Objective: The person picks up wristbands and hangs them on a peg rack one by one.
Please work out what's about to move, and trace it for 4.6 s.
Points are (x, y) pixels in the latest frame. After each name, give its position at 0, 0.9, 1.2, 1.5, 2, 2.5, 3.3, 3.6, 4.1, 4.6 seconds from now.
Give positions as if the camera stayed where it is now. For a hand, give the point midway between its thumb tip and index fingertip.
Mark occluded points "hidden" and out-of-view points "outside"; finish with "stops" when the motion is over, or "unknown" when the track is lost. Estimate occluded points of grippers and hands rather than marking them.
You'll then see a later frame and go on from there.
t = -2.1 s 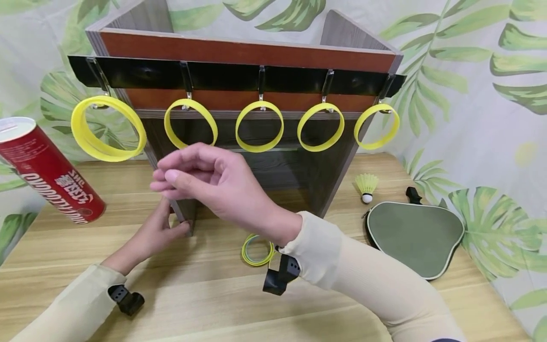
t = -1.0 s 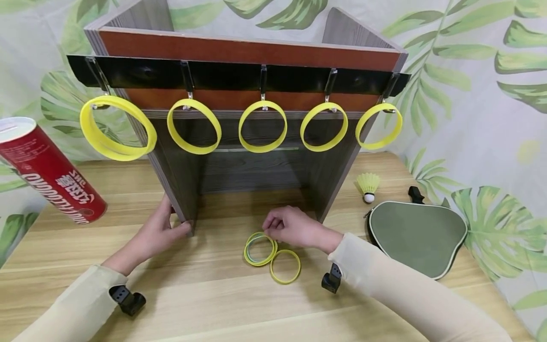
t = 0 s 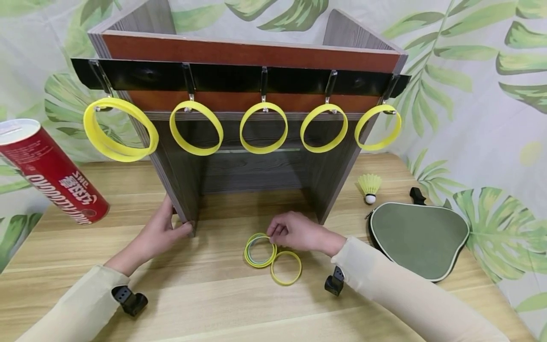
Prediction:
yellow wristband: (260, 252) (255, 257) (244, 254) (223, 250) (196, 186) (189, 129) (195, 130) stops
right hand: (261, 239) (256, 240) (246, 240) (231, 234) (216, 182) (209, 145) (206, 150) (210, 152) (217, 173) (238, 210)

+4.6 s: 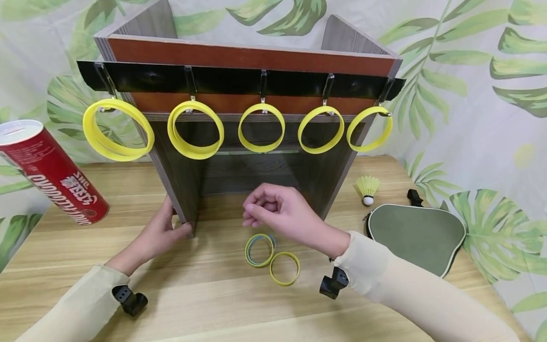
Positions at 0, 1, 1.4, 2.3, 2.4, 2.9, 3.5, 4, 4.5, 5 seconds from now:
yellow wristband: (260, 250) (260, 250) (259, 250) (258, 253) (257, 253) (248, 241) (251, 204) (259, 156) (264, 121) (264, 125)
right hand: (237, 210) (258, 236) (256, 238) (259, 239) (258, 238) (256, 228) (270, 194) (282, 158) (284, 138) (280, 142)

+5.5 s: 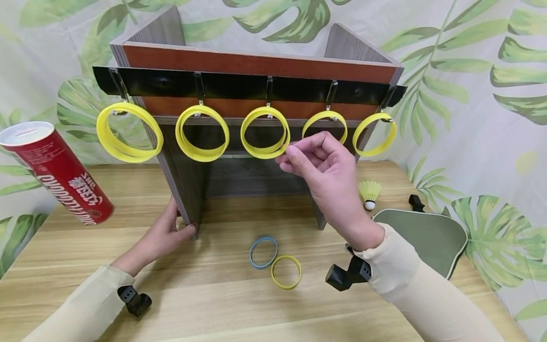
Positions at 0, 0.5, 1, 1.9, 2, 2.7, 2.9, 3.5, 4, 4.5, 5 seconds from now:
yellow wristband: (286, 272) (286, 272) (286, 272) (286, 272) (286, 272) (286, 273) (285, 275) (287, 275) (286, 239) (299, 196) (325, 143)
right hand: (281, 153) (279, 177) (272, 214) (280, 259) (280, 259) (281, 259) (282, 260) (286, 261) (288, 229) (308, 192) (331, 151)

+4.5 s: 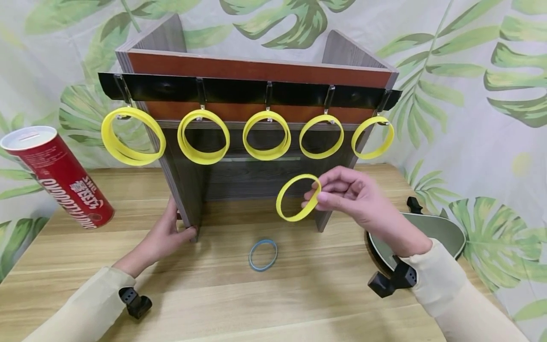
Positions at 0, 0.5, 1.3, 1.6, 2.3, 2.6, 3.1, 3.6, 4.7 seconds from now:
yellow wristband: (298, 198) (323, 146) (322, 139) stops
blue wristband: (262, 255) (262, 255) (262, 255) (262, 255) (262, 255) (262, 255) (262, 255) (263, 255) (277, 255)
right hand: (307, 194) (329, 153) (323, 153) (321, 158) (291, 196) (277, 218) (262, 237) (258, 242) (274, 240)

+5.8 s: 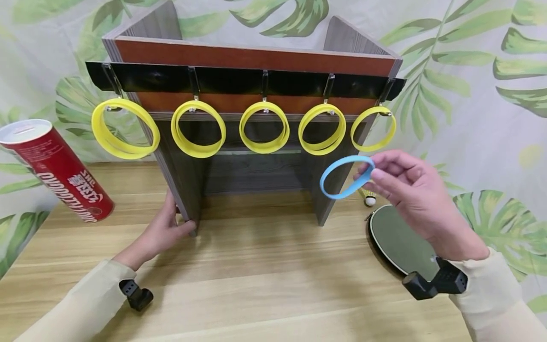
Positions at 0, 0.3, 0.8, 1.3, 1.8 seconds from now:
blue wristband: (347, 177) (374, 145) (382, 125) (377, 129) (375, 129)
right hand: (359, 170) (386, 144) (393, 132) (381, 139) (372, 156)

